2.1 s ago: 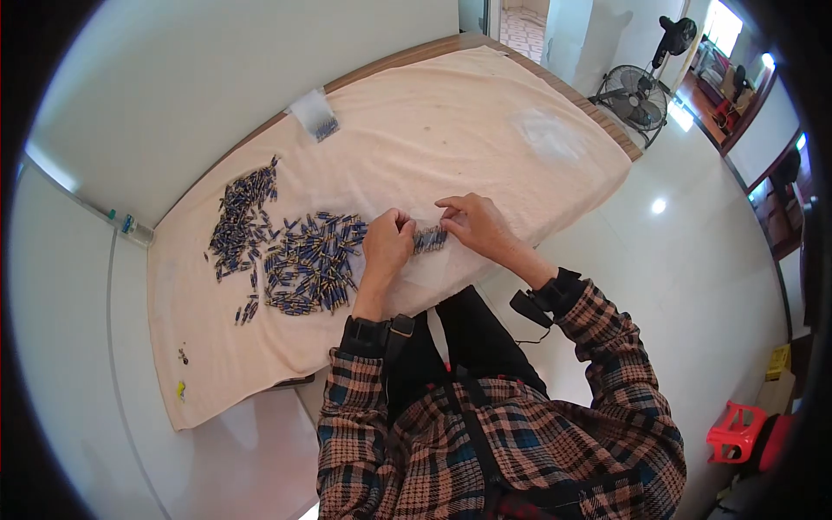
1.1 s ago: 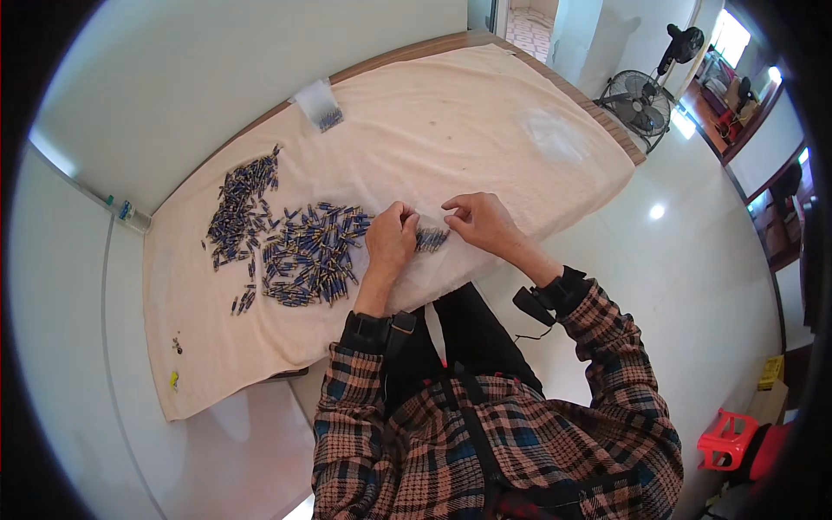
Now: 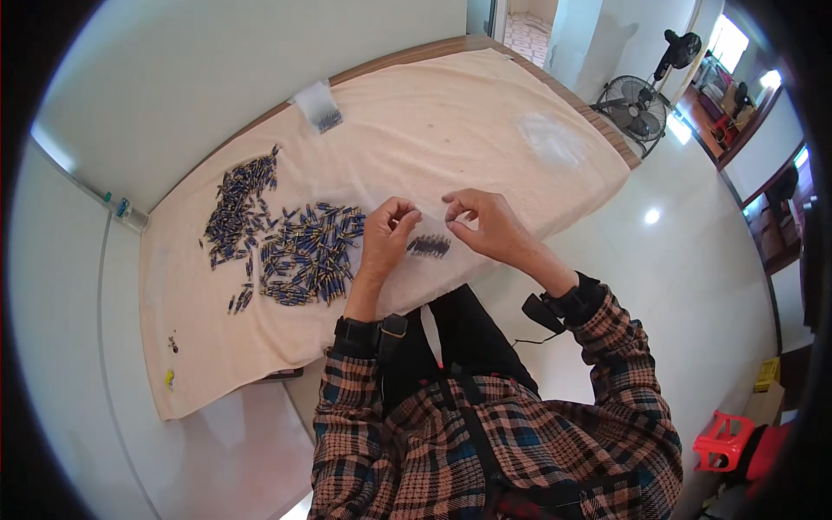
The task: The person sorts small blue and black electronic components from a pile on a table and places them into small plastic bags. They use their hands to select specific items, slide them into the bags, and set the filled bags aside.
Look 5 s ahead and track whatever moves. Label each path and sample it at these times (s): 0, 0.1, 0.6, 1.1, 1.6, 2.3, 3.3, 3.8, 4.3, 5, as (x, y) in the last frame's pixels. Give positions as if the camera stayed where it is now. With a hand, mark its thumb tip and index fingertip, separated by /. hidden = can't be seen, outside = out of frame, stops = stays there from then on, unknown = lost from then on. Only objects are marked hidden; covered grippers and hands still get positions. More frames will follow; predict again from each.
clear plastic bag filled with blue components: (430, 234) (428, 233) (410, 229) (416, 230) (414, 227) (405, 212) (320, 108) stops
left hand: (417, 212)/(416, 214) (411, 212)/(410, 212) (408, 252)/(400, 228) (415, 254)/(410, 239) (414, 249)/(404, 249) (401, 232)/(412, 232) (416, 247)/(423, 241) (411, 258)/(417, 252) (406, 327)/(410, 320) (409, 331)/(415, 326)
right hand: (453, 219)/(453, 213) (449, 224)/(451, 220) (415, 213)/(418, 209) (419, 216)/(422, 212) (420, 207)/(423, 206) (386, 182)/(383, 190) (330, 97)/(332, 80) (443, 227)/(434, 221) (514, 172)/(524, 147) (534, 186)/(532, 175)

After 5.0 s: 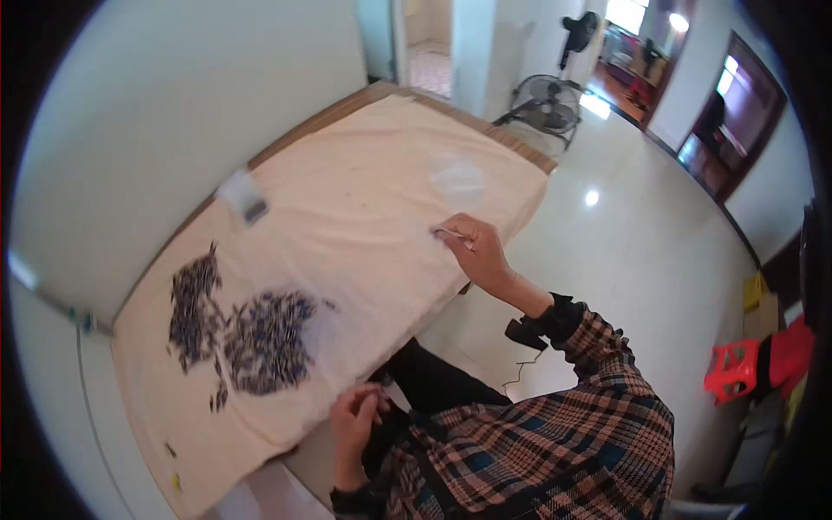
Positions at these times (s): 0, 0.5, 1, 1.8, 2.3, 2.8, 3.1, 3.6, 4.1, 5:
empty clear plastic zip bag: (432, 239) (340, 355) (327, 350) (333, 351) (334, 356) (337, 355) (346, 337) (353, 350) (359, 313) (342, 280)
left hand: (373, 395)/(377, 389) (324, 376)/(329, 365) (339, 342)/(336, 347) (338, 352)/(345, 358) (338, 353)/(341, 360) (349, 355)/(345, 362) (367, 361)/(362, 371) (320, 353)/(322, 353) (325, 325)/(333, 330) (314, 328)/(311, 323)
right hand: (446, 236)/(442, 225) (344, 336)/(349, 344) (343, 361)/(341, 336) (351, 350)/(347, 350) (347, 362)/(350, 363) (355, 342)/(353, 343) (349, 319)/(348, 314) (352, 339)/(349, 344) (377, 288)/(380, 296) (361, 267)/(363, 265)

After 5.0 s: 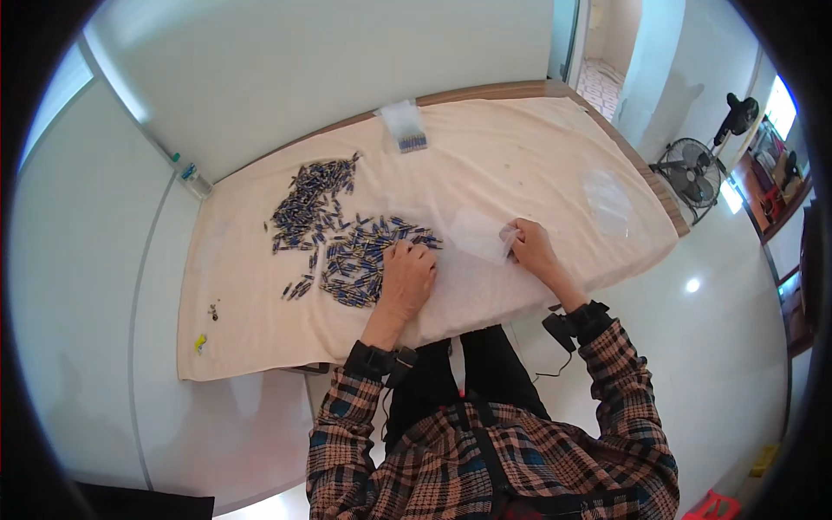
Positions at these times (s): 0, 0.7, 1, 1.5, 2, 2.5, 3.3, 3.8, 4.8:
empty clear plastic zip bag: (478, 238) (465, 254) (474, 243) (480, 250) stops
pile of blue and gold components: (369, 260) (367, 261) (367, 262) (373, 257) (363, 258) (365, 257) (371, 264) (384, 268) (379, 260)
left hand: (435, 267)/(435, 261) (362, 293)/(353, 274) (374, 311)/(363, 280) (374, 285)/(365, 267) (344, 269)/(340, 261) (359, 334)/(352, 336) (360, 332)/(353, 333) (387, 280)/(379, 261) (395, 272)/(393, 253)
right hand: (503, 234)/(504, 234) (486, 239)/(473, 231) (495, 232)/(477, 229) (513, 247)/(491, 226) (378, 241)/(382, 219) (345, 297)/(334, 274) (388, 301)/(377, 286) (415, 270)/(417, 240) (407, 268)/(407, 257)

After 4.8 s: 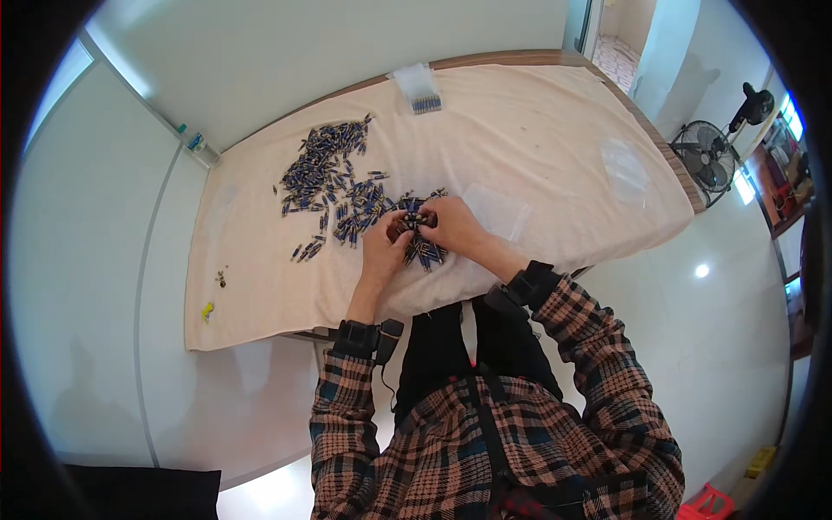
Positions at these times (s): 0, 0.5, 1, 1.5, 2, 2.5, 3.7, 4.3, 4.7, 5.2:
small bunch of blue and gold components: (412, 220) (416, 216) (421, 211) (424, 215) (424, 215) (428, 222) (446, 246) (480, 263) (500, 277) (549, 235)
left hand: (410, 231)/(407, 212) (417, 229)/(412, 209) (422, 219)/(425, 212) (416, 214)/(420, 209) (418, 219)/(421, 221) (424, 226)/(429, 223) (443, 247)/(445, 241) (479, 260)/(478, 234) (505, 274)/(509, 253) (475, 214)/(483, 194)
right hand: (421, 227)/(422, 215) (428, 216)/(426, 214) (431, 215)/(427, 216) (432, 210)/(426, 212) (432, 213)/(424, 214) (432, 215)/(423, 215) (452, 241)/(444, 235) (486, 258)/(479, 257) (508, 266)/(502, 268) (560, 226)/(555, 228)

